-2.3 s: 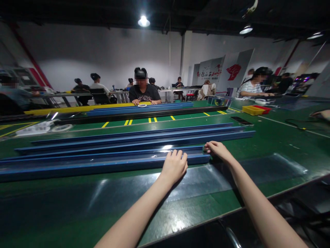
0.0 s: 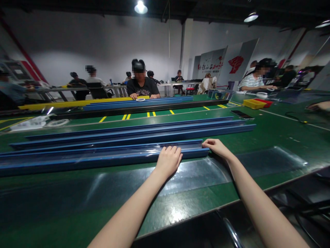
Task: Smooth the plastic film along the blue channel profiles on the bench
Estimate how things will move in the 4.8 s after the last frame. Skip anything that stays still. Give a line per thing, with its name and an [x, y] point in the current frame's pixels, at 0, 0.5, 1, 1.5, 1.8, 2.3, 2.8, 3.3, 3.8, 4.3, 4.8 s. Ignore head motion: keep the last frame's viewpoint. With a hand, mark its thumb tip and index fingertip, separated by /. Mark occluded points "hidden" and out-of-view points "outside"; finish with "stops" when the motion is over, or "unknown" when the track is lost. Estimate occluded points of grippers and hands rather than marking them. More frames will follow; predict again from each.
left hand: [182, 155]/[180, 153] [182, 155]/[179, 152] [181, 155]/[179, 153] [181, 155]/[177, 153] [181, 155]/[175, 153] [179, 155]/[175, 152] [179, 155]/[173, 154] [179, 156]/[174, 154] [179, 156]/[176, 154] [179, 155]/[173, 156] [179, 155]/[173, 155]
right hand: [202, 145]/[203, 147] [203, 145]/[204, 149] [203, 146]/[203, 149] [202, 146]/[203, 149] [201, 146]/[204, 149] [201, 146]/[203, 149] [201, 146]/[203, 149] [204, 142]/[203, 145] [206, 139]/[203, 142] [204, 141]/[203, 145] [201, 147]/[202, 148]

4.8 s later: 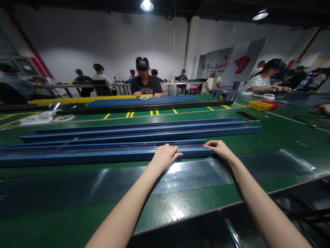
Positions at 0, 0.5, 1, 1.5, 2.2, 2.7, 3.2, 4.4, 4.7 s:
long blue channel profile with clear plastic film: [107, 153] [107, 153] [107, 153] [107, 153] [103, 153] [102, 154] [98, 152] stops
left hand: [182, 154]/[175, 154] [181, 154]/[174, 155] [181, 154]/[175, 155] [181, 154]/[176, 154] [169, 158]/[168, 150] [162, 159]/[158, 152] [157, 157]/[154, 151] stops
right hand: [204, 147]/[205, 149] [204, 147]/[204, 149] [204, 147]/[204, 149] [205, 145]/[205, 148] [203, 141]/[204, 145] [180, 145]/[186, 151] [180, 141]/[184, 149] stops

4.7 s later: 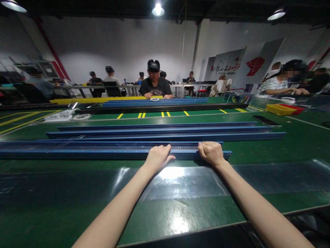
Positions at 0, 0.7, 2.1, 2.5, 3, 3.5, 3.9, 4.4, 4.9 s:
long blue channel profile with clear plastic film: [117, 152] [119, 151] [125, 152] [130, 152] stops
right hand: [199, 144]/[202, 153] [202, 144]/[206, 152] [194, 143]/[197, 150] [204, 143]/[208, 151] stops

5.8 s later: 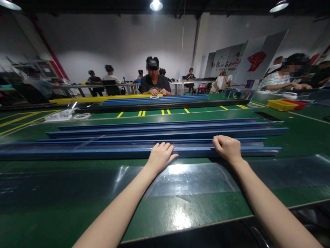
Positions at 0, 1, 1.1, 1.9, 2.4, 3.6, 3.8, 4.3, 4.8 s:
right hand: [214, 138]/[218, 146] [202, 140]/[206, 149] [208, 139]/[211, 148] [211, 138]/[214, 148] stops

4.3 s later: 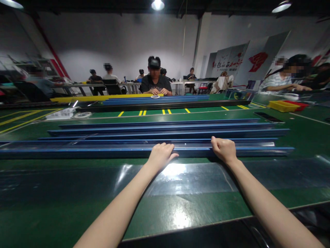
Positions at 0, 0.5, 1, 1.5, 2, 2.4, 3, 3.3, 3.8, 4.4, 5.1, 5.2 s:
long blue channel profile with clear plastic film: [148, 149] [148, 149] [148, 150] [148, 149] [148, 149] [150, 150] [158, 149] stops
right hand: [212, 138]/[215, 148] [211, 138]/[214, 148] [211, 138]/[214, 148] [207, 140]/[211, 148] [191, 143]/[195, 148] [196, 141]/[199, 147] [216, 140]/[220, 148] [212, 140]/[217, 147] [198, 141]/[201, 148] stops

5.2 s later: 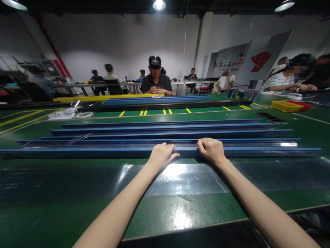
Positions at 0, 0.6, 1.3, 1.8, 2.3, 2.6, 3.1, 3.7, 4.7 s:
long blue channel profile with clear plastic film: [160, 149] [160, 149] [160, 149] [160, 149] [173, 149] [174, 149] [175, 149] [182, 149] [181, 149]
right hand: [199, 141]/[202, 148] [199, 141]/[202, 148] [199, 141]/[203, 148] [200, 140]/[203, 147] [215, 139]/[219, 148] [212, 139]/[216, 147] [199, 140]/[203, 148] [211, 140]/[213, 147] [210, 140]/[213, 148]

